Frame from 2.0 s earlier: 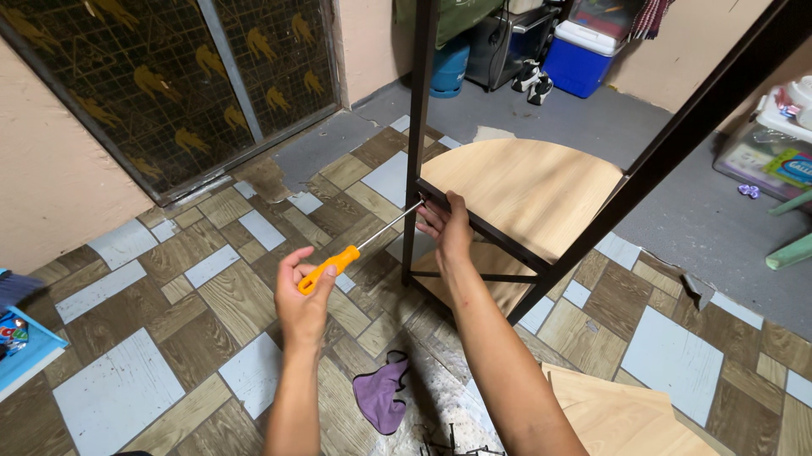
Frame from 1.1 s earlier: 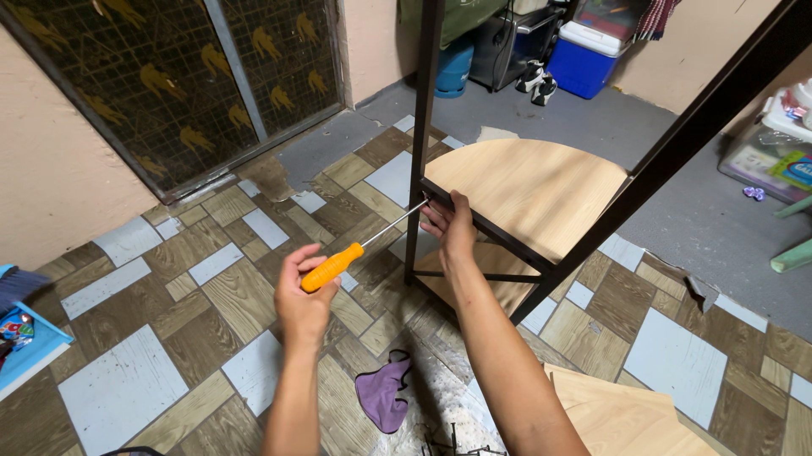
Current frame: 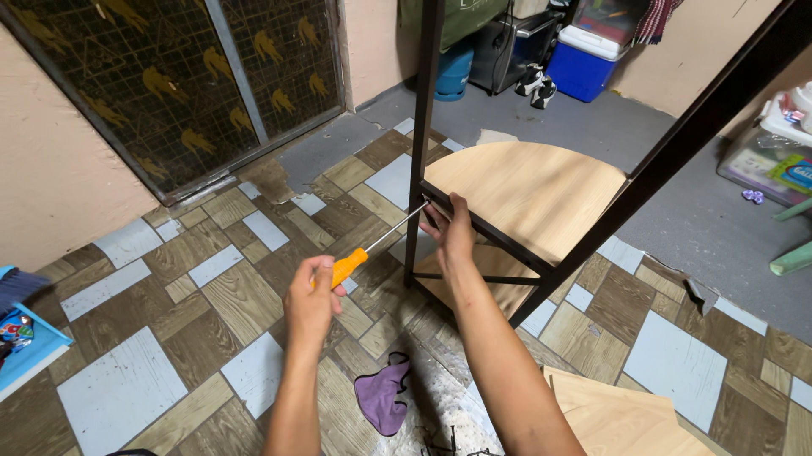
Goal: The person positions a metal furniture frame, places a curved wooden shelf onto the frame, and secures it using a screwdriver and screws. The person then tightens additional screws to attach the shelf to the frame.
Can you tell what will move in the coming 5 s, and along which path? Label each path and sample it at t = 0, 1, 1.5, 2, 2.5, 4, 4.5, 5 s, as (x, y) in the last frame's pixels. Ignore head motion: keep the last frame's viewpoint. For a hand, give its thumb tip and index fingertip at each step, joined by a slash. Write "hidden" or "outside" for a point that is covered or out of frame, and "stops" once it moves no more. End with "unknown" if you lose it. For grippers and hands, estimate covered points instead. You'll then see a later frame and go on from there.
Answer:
orange-handled screwdriver: (360, 255) (358, 249) (365, 255) (365, 253) (366, 257) (335, 274) (348, 281) (361, 252)
left hand: (330, 262)/(332, 258) (340, 266)/(322, 246) (323, 259)/(347, 272) (353, 272)/(338, 254) (341, 269)/(351, 267) (332, 264)/(338, 269) (311, 319)/(305, 301) (366, 264)/(375, 250)

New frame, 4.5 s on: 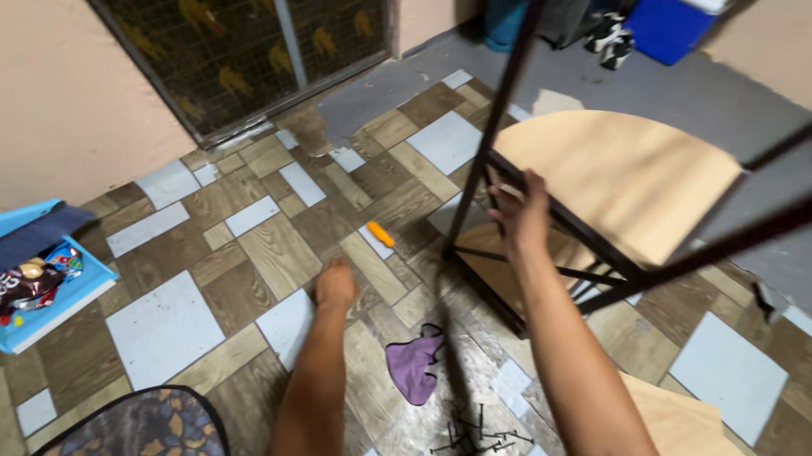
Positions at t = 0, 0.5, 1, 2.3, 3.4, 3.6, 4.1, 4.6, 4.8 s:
orange-handled screwdriver: (390, 243) (404, 214) (362, 250) (429, 238) (431, 238) (433, 231) (431, 231) (436, 240) (436, 239)
left hand: (350, 278)/(345, 259) (407, 226)/(417, 213) (363, 253)/(360, 244) (408, 245)/(414, 241) (412, 241)/(415, 239) (420, 246)/(412, 226) (400, 238)/(413, 233) (409, 239)/(424, 242) (414, 244)/(427, 250)
right hand: (535, 175)/(522, 170) (535, 159)/(519, 160) (540, 160)/(524, 160) (537, 174)/(505, 173) (538, 175)/(511, 173) stops

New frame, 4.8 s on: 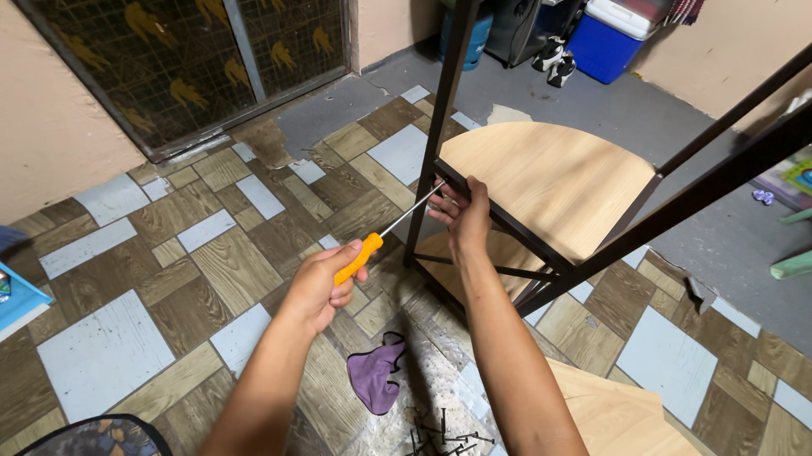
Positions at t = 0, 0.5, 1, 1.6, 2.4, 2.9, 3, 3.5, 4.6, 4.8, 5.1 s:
left hand: (356, 245)/(370, 251) (344, 239)/(358, 231) (358, 249)/(351, 229) (354, 246)/(366, 244) (356, 244)/(365, 243) (350, 236)/(364, 235) (353, 240)/(373, 248) (368, 250)/(360, 227) (363, 248)/(376, 255) (367, 251)/(364, 237) (366, 250)/(360, 228)

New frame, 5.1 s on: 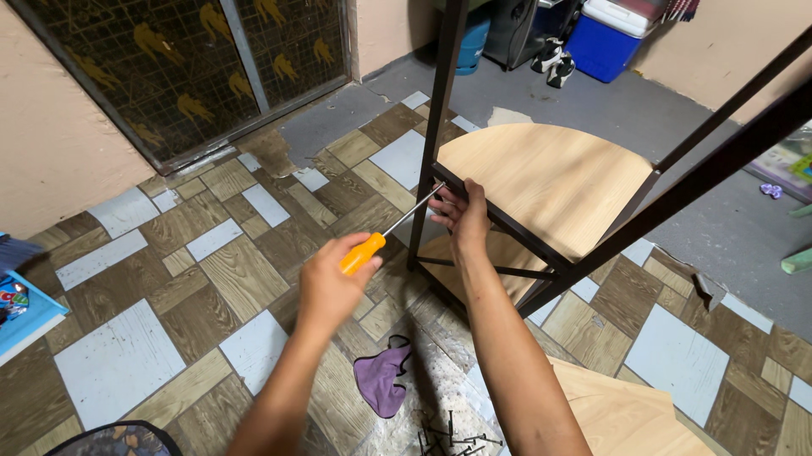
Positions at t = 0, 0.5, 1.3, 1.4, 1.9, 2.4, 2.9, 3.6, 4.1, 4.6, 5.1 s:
orange-handled screwdriver: (378, 239) (377, 240) (379, 240) (379, 241) (379, 241) (379, 240) (357, 238) (385, 237) (380, 279) (364, 351) (381, 353)
left hand: (367, 253)/(361, 232) (372, 256)/(366, 239) (375, 255)/(366, 237) (377, 254)/(368, 234) (378, 259)/(367, 234) (378, 258)/(367, 233) (355, 249)/(346, 229) (377, 254)/(378, 240) (373, 304)/(379, 293) (385, 362)/(382, 363) (405, 365)/(402, 366)
right hand: (472, 181)/(449, 185) (472, 183)/(447, 185) (473, 183)/(452, 183) (473, 182)/(451, 183) (473, 183)/(451, 184) (473, 182)/(453, 182) (477, 186)/(462, 182) (545, 252)/(536, 247) (559, 279)/(532, 271) outside/(494, 442) (497, 455)/(500, 452)

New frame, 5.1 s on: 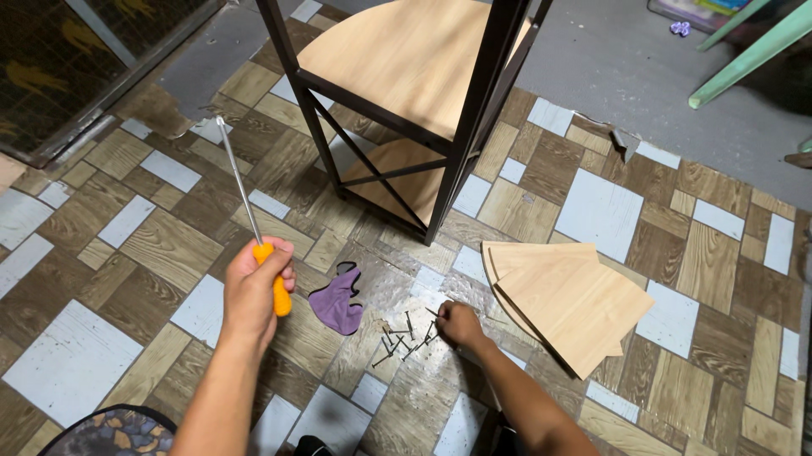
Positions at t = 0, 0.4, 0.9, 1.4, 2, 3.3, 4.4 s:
orange-handled screwdriver: (259, 243) (278, 239) (334, 251) (315, 267) (336, 270) (357, 239) (354, 229)
black screw: (433, 313) (436, 291) (416, 246) (382, 172) (392, 176) (409, 147) (412, 144)
left hand: (288, 248)/(287, 250) (306, 247)/(304, 247) (343, 265)/(328, 246) (319, 284)/(308, 260) (340, 290)/(334, 276) (349, 259)/(350, 236) (323, 258)/(336, 251)
right hand: (440, 319)/(442, 316) (437, 295)/(439, 291) (409, 172)/(400, 174) (396, 166)/(382, 171) (400, 165)/(387, 172) (416, 143)/(406, 144) (408, 163)/(395, 156)

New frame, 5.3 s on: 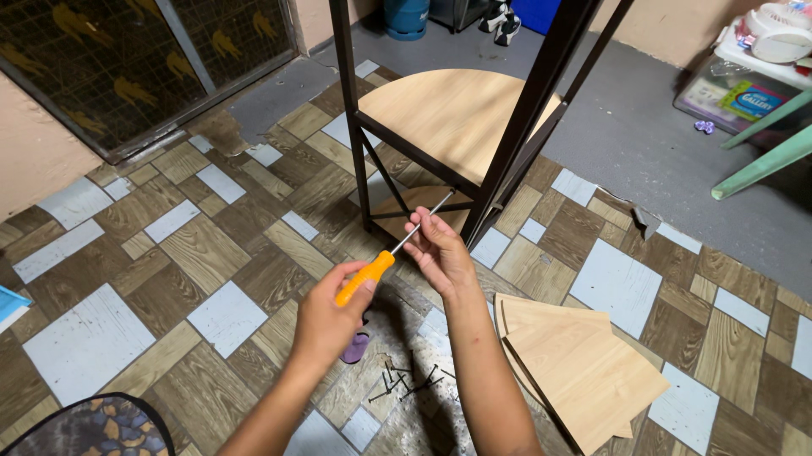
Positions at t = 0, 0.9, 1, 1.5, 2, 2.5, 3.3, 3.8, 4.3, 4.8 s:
left hand: (367, 282)/(366, 266) (374, 290)/(363, 263) (376, 288)/(365, 262) (374, 280)/(382, 282) (380, 275)/(368, 251) (373, 274)/(380, 276) (364, 273)/(381, 280) (387, 283)/(368, 255) (373, 276)/(388, 282) (383, 275)/(373, 251)

